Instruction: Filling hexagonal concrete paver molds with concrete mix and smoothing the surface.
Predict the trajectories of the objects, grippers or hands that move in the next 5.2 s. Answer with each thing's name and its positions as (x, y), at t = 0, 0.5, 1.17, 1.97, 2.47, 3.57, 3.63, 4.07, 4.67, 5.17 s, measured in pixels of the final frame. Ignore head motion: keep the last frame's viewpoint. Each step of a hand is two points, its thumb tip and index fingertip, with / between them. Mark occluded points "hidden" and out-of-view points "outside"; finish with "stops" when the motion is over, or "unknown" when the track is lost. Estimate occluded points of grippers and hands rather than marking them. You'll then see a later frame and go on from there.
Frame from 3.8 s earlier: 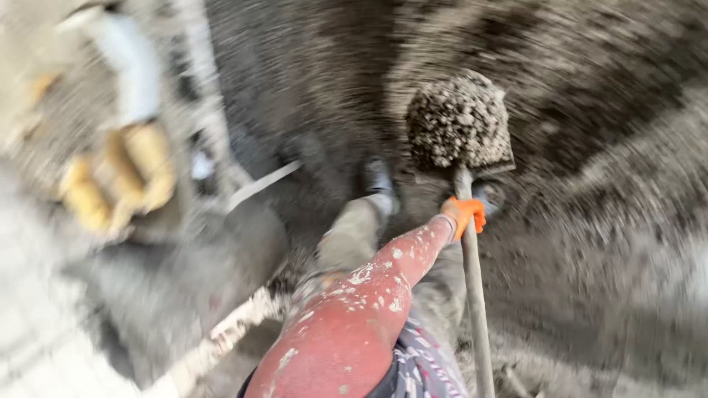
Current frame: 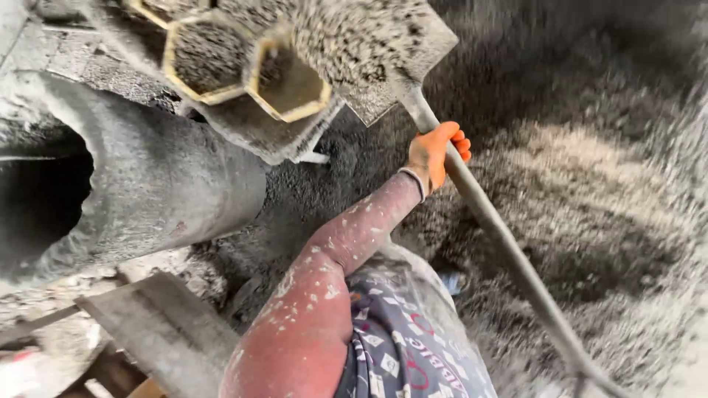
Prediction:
wooden-handled shovel: (454, 166) (457, 138) (460, 257) (497, 326) (480, 300) (499, 265) (500, 262) (502, 265) (499, 245) (506, 256)
left hand: (455, 125)/(454, 133) (420, 58)/(433, 60) (466, 213)/(464, 218) (490, 237)/(485, 241) (469, 220)/(465, 228) (493, 243)/(484, 248) (492, 249)/(488, 253) (375, 209)/(370, 209) (372, 199)/(369, 202) (386, 192)/(381, 194)

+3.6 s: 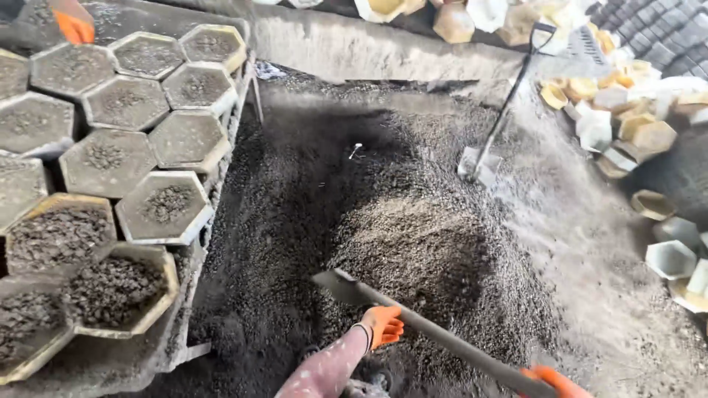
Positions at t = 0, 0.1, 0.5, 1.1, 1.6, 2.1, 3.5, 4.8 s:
wooden-handled shovel: (411, 315) (410, 313) (410, 312) (398, 300) (408, 304) (417, 303) (384, 306) (443, 332)
left hand: (398, 305)/(397, 314) (401, 310)/(401, 315) (299, 353)/(295, 357) (291, 346)/(290, 352) (299, 331)/(295, 336) (304, 335)/(300, 339) (300, 335)/(292, 339) (426, 310)/(429, 318)

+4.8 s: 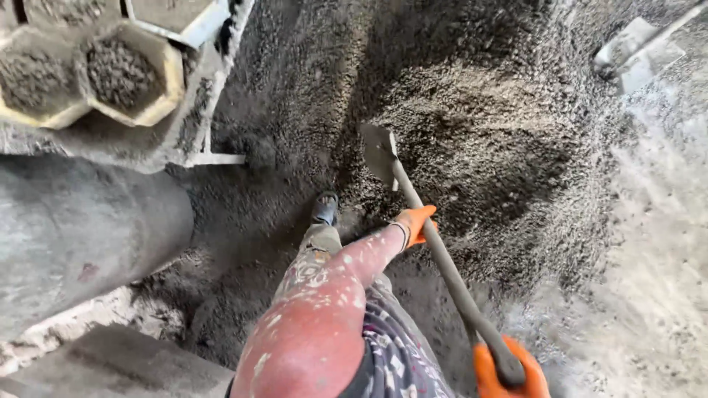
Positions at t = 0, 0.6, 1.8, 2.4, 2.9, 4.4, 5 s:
wooden-handled shovel: (429, 232) (429, 170) hidden hidden hidden (440, 85) (440, 85)
left hand: (432, 203)/(432, 212) (350, 162)/(351, 168) outside outside outside outside outside
right hand: (474, 339)/(490, 329) (458, 146)/(477, 132) outside outside outside outside outside

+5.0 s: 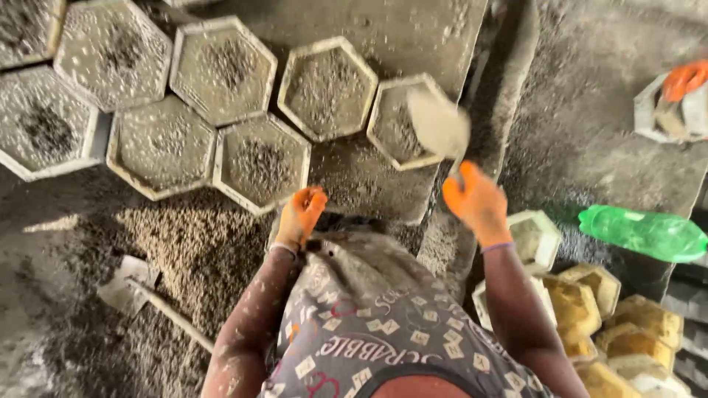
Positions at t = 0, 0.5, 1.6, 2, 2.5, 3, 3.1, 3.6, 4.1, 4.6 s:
metal hand trowel: (440, 127) (409, 130) (359, 169) (294, 87) (285, 109) (297, 155) (304, 156) (294, 122) (212, 94) (274, 149)
off-white hexagonal mold: (261, 164) (261, 164) (254, 162) (259, 137) (286, 125) stops
gray-beige hexagonal mold: (161, 147) (161, 147) (161, 147) (161, 147) (161, 147) (171, 154) (183, 151) (199, 138) (195, 130) (191, 120)
white hexagonal mold: (46, 124) (46, 124) (46, 124) (46, 124) (46, 124) (46, 124) (46, 124) (46, 124) (46, 124) (49, 148)
left hand: (321, 194)/(320, 188) (333, 205)/(329, 199) (244, 196)/(236, 200) (242, 175)/(233, 172) (216, 186)/(212, 188) (167, 194)/(152, 189) (184, 192)/(165, 189) (190, 168)/(176, 171) (174, 166)/(164, 171) (59, 165)/(43, 181)
right hand: (450, 180)/(464, 165) (417, 168)/(426, 173) (377, 206)/(382, 203) (310, 139)/(320, 132) (297, 151)/(307, 150) (318, 193)/(324, 192) (325, 201)/(331, 197) (313, 174)/(316, 167) (247, 146)/(250, 139) (293, 191)/(299, 186)

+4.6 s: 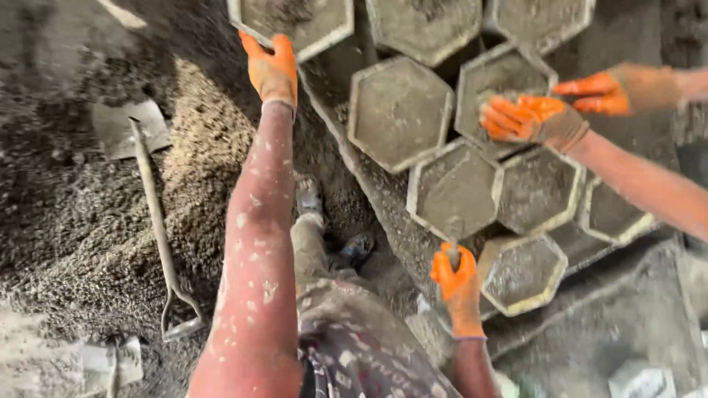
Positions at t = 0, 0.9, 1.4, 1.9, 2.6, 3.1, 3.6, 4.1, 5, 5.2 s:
metal hand trowel: (459, 205) (495, 225) (505, 218) (512, 238) (545, 201) (545, 213) (494, 111) (439, 115) (562, 191) (497, 173)
white hexagonal mold: (291, 17) outside outside outside (343, 4) (347, 8) stops
left hand: (286, 40)/(249, 32) (321, 141)/(302, 132) (263, 6)/outside (319, 45)/(293, 25) (339, 65)/(314, 58) (373, 140)/(365, 117) (399, 151)/(392, 118) (421, 116)/(422, 81) (420, 145)/(423, 121) (394, 176)/(397, 156)
right hand: (443, 252)/(446, 249) (457, 262)/(461, 261) (448, 232)/(459, 241) (458, 222)/(470, 236) (493, 203)/(505, 215) (505, 242)/(505, 251) (471, 159)/(478, 165) (416, 150)/(422, 159) (534, 228)/(516, 229) (472, 201)/(462, 211)

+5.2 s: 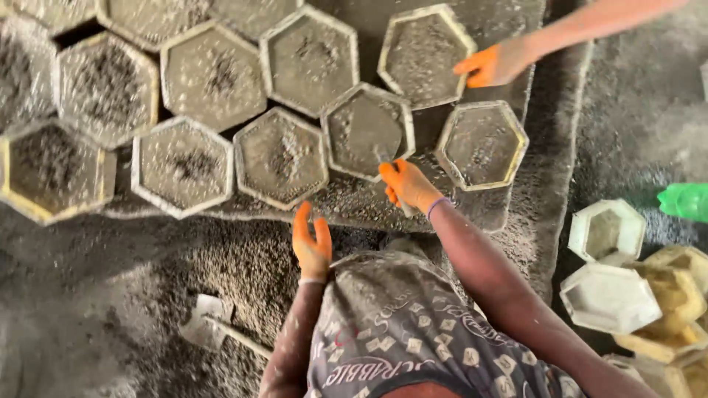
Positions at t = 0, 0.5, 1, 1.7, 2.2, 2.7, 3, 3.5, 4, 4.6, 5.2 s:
metal hand trowel: (374, 133) (487, 64) (511, 44) (498, 218) (522, 191) (509, 203) (477, 187) (440, 176) (486, 142) (507, 78) (499, 176)
yellowish hexagonal mold: (481, 146) (481, 146) (481, 146) (481, 146) (488, 133) (507, 76) stops
left hand: (317, 217)/(305, 203) (337, 212)/(333, 201) (327, 226)/(321, 213) (414, 193)/(402, 185) (463, 167)/(457, 184) (473, 130)/(464, 129) (444, 164)/(452, 142) (440, 171)/(438, 147) (413, 212)/(411, 188) (343, 214)/(334, 198) (342, 205)/(324, 189)
right hand: (381, 169)/(387, 179) (479, 106)/(479, 121) (505, 70)/(506, 87) (490, 248)/(490, 258) (511, 223)/(511, 234) (511, 238)/(512, 244) (483, 220)/(494, 221) (440, 204)/(451, 204) (491, 194)/(489, 197) (514, 106)/(514, 119) (501, 208)/(507, 217)

